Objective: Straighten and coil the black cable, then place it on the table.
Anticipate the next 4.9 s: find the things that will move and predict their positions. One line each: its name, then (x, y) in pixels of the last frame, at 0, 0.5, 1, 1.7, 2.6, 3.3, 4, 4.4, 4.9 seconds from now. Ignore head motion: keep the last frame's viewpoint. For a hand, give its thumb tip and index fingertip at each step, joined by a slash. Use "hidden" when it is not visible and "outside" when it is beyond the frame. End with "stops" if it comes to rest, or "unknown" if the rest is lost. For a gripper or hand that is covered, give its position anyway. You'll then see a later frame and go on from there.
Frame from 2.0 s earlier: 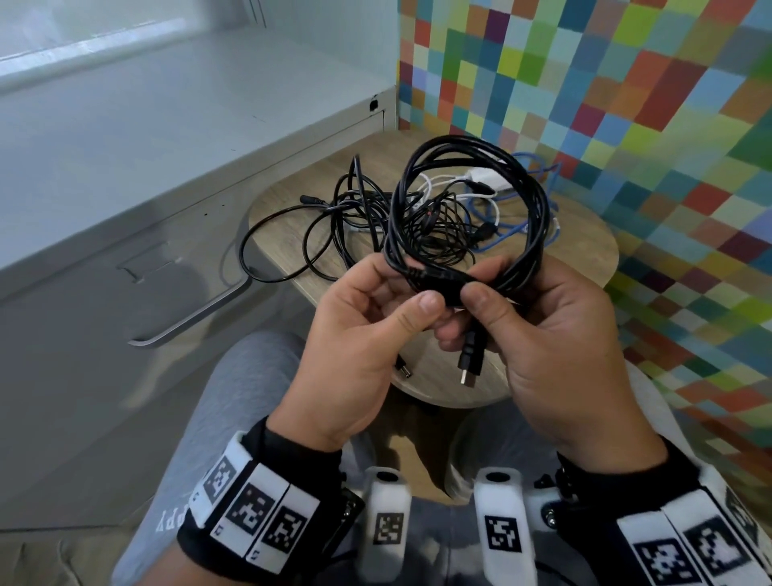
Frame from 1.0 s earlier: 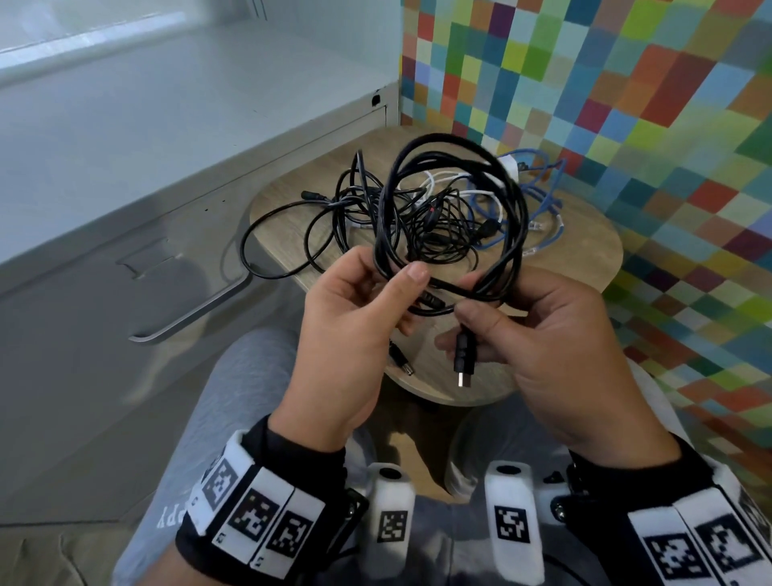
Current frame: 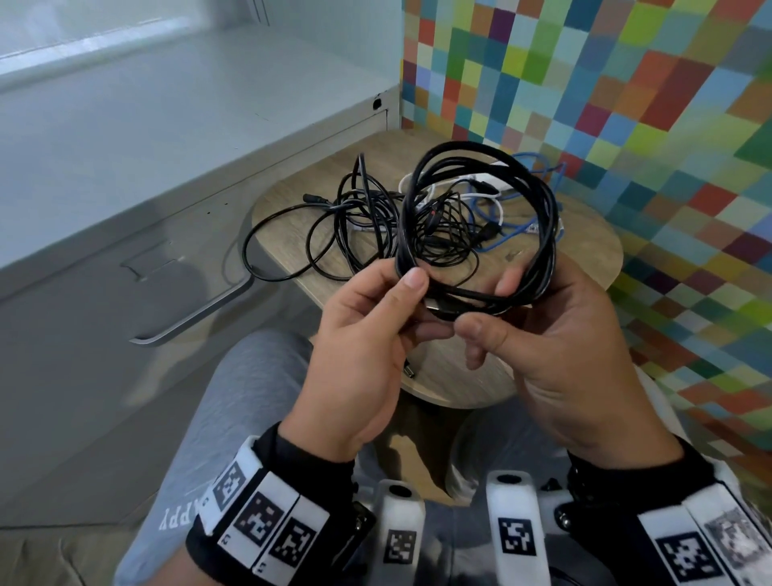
thick black HDMI cable: (478, 232) (475, 228) (476, 237) (482, 240) (446, 238) (451, 244) (427, 237) (341, 203) (226, 201)
black cable with barrel plug: (347, 221) (347, 221) (347, 221) (347, 221) (347, 221) (347, 221) (347, 221) (347, 221) (329, 212)
left hand: (412, 280)/(432, 281) (408, 275)/(425, 269) (407, 274)/(423, 279) (448, 301)/(443, 282) (427, 279)/(428, 280) (414, 278)/(423, 270) (396, 273)/(397, 254) (316, 226)/(314, 200) (212, 220)/(208, 199)
right hand: (462, 317)/(499, 289) (457, 305)/(505, 299) (453, 309)/(502, 299) (465, 294)/(514, 295) (457, 296)/(482, 228) (444, 311)/(467, 277) (465, 300)/(461, 260) (427, 267)/(416, 235) (312, 283)/(291, 244)

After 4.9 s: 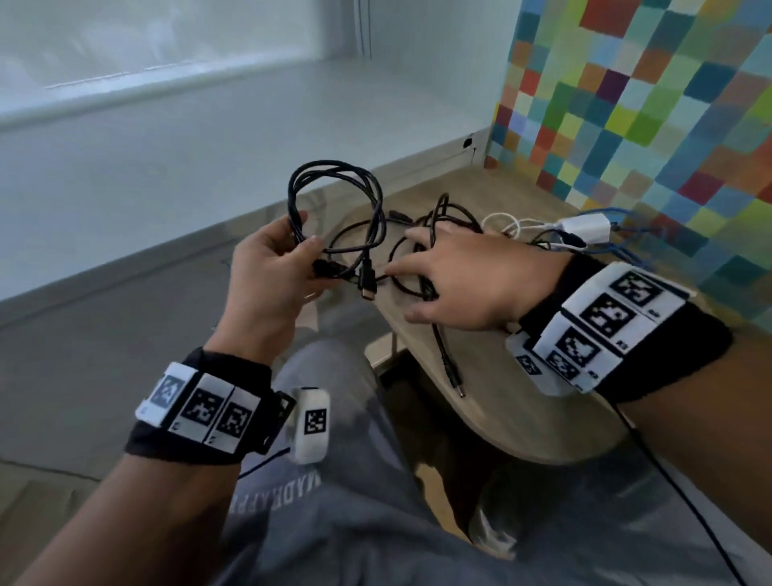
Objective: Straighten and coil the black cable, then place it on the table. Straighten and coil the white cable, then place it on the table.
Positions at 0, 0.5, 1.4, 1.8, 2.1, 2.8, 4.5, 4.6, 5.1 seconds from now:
thick black HDMI cable: (337, 224) (366, 227) (408, 222) (413, 231) stops
white cable with charger plug: (558, 230) (558, 230) (558, 230) (558, 230) (558, 230) (558, 230) (598, 232) (569, 271) (499, 337)
black cable with barrel plug: (432, 248) (482, 263) (501, 278) (550, 289) (525, 264) (522, 284) (542, 289) stops
thin tangled black cable: (549, 242) hidden hidden (597, 289) (596, 290) (599, 315) (630, 301) stops
left hand: (320, 238)/(323, 220) (347, 233)/(332, 205) (413, 206)/(406, 200) (576, 261)/(591, 222) (592, 320)/(606, 289) (545, 298)/(554, 285) (547, 274)/(490, 168) (551, 295)/(540, 230) (487, 276)/(521, 299)
right hand: (399, 309)/(381, 268) (495, 315)/(524, 322) (496, 284)/(492, 286) (670, 274)/(647, 262) (623, 363)/(609, 307) (626, 342)/(660, 345) (669, 203)/(680, 114) (620, 274)/(630, 205) (567, 334)/(594, 285)

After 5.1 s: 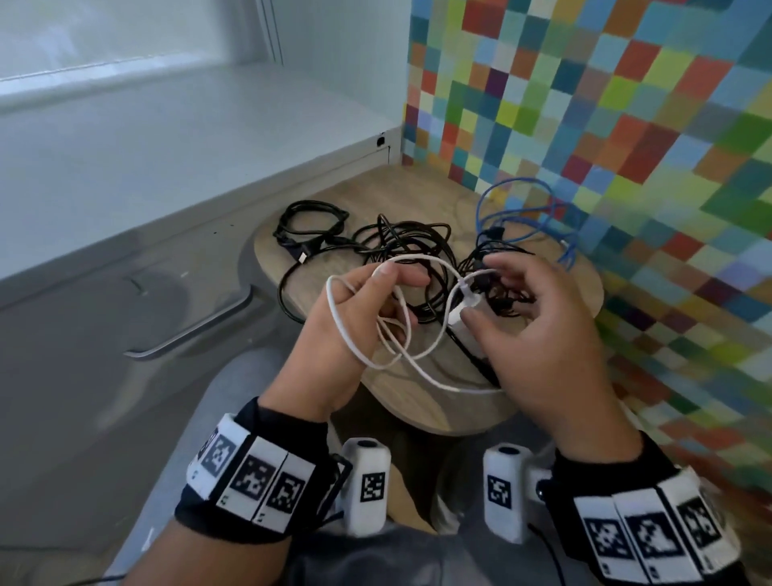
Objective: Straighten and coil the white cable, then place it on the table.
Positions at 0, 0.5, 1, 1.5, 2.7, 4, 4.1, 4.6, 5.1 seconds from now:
white cable with charger plug: (410, 320) (448, 272) (480, 266) (473, 294) (422, 309) (438, 250) (420, 256) (416, 246) (395, 315)
left hand: (388, 262)/(422, 280) (408, 276)/(407, 251) (468, 321)/(448, 274) (384, 296)/(398, 240) (373, 251)/(382, 222) (370, 249)/(376, 238) (367, 251)/(367, 234) (472, 251)/(466, 243) (463, 289)/(475, 384)
right hand: (467, 308)/(484, 260) (451, 308)/(444, 303) (481, 294)/(459, 305) (601, 264)/(571, 290) (439, 349)/(455, 289) (564, 246)/(606, 194) (505, 286)/(553, 238) (427, 315)/(471, 255) (453, 301)/(468, 208)

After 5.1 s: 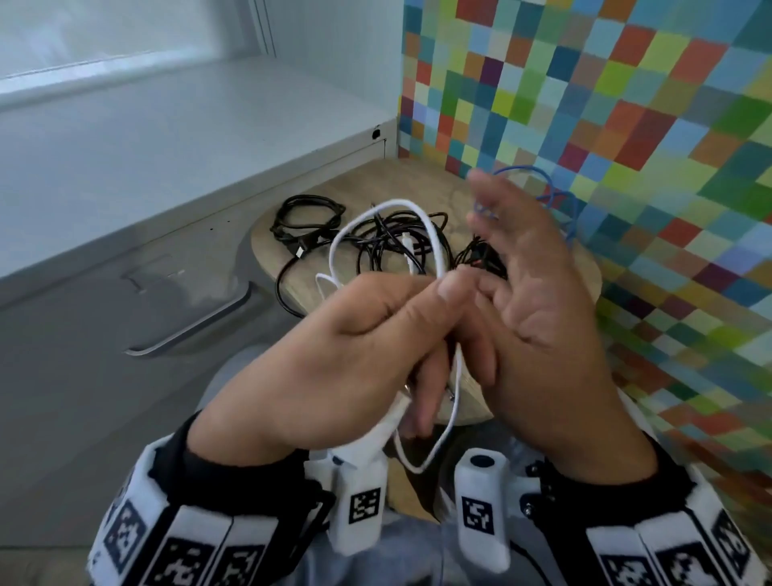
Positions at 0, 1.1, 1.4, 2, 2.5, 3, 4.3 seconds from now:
white cable with charger plug: (392, 302) (432, 251) (419, 245) (368, 243) (338, 242) (311, 244) (355, 259)
left hand: (459, 273)/(473, 369) (273, 178)/(344, 202) (445, 275)/(456, 287) (318, 206)/(349, 240) (273, 203)/(304, 231) (308, 212)/(337, 244) (374, 228)/(392, 287)
right hand: (450, 288)/(462, 193) (526, 254)/(520, 263) (453, 295)/(451, 253) (564, 259)/(550, 232) (590, 245)/(592, 215) (439, 289)/(421, 271) (511, 207)/(500, 154)

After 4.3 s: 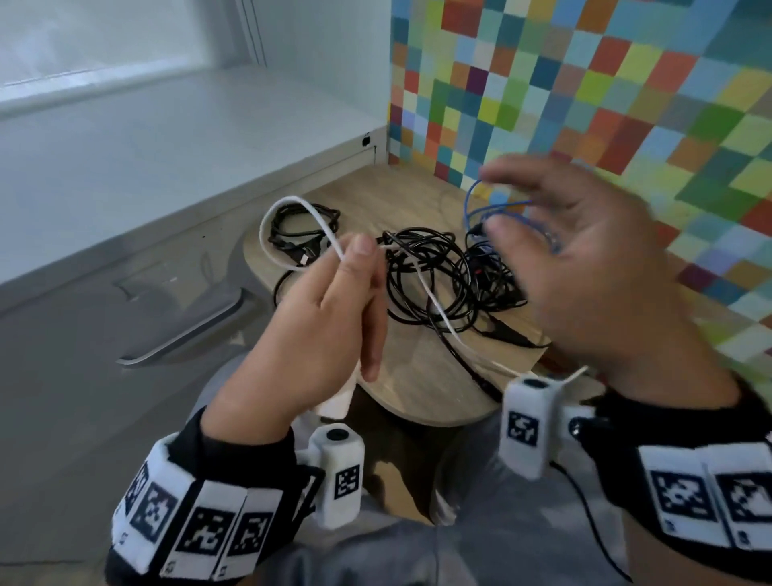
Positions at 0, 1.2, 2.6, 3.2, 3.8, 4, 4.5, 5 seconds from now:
white cable with charger plug: (344, 266) (430, 287) (391, 264) (423, 302) (402, 245) (419, 268) (382, 289) (358, 251)
left hand: (362, 235)/(381, 293) (408, 291)/(435, 305) (378, 247)/(409, 250) (404, 278)/(408, 324) (395, 249)/(409, 273) (415, 276)/(407, 296) (362, 259)/(355, 317) (355, 230)/(373, 249)
right hand: (494, 213)/(483, 163) (460, 217)/(479, 204) (417, 329)/(382, 317) (444, 305)/(444, 285) (419, 321)/(397, 322) (408, 339)/(399, 346) (512, 280)/(507, 243) (405, 331)/(365, 276)

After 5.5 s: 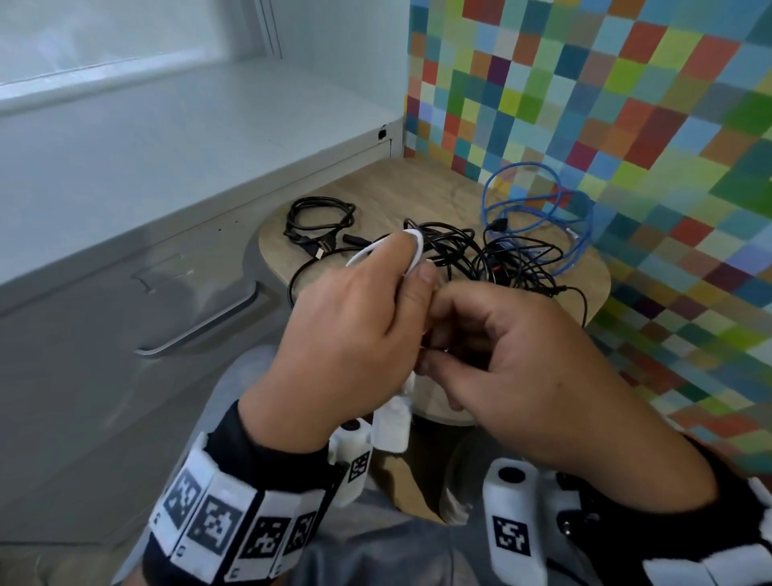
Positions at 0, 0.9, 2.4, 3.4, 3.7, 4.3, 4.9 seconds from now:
white cable with charger plug: (396, 278) (425, 301) (440, 272) (410, 262) (373, 250) (438, 260) (444, 255)
left hand: (431, 260)/(410, 294) (420, 297)/(444, 321) (426, 250)/(434, 275) (385, 227)/(399, 242) (341, 208)/(363, 227) (395, 231)/(419, 245) (405, 223)/(432, 234)
right hand: (418, 358)/(417, 349) (440, 316)/(412, 258) (447, 262)/(440, 258) (467, 284)/(481, 288) (520, 260)/(523, 241) (460, 294)/(442, 244) (471, 250)/(453, 237)

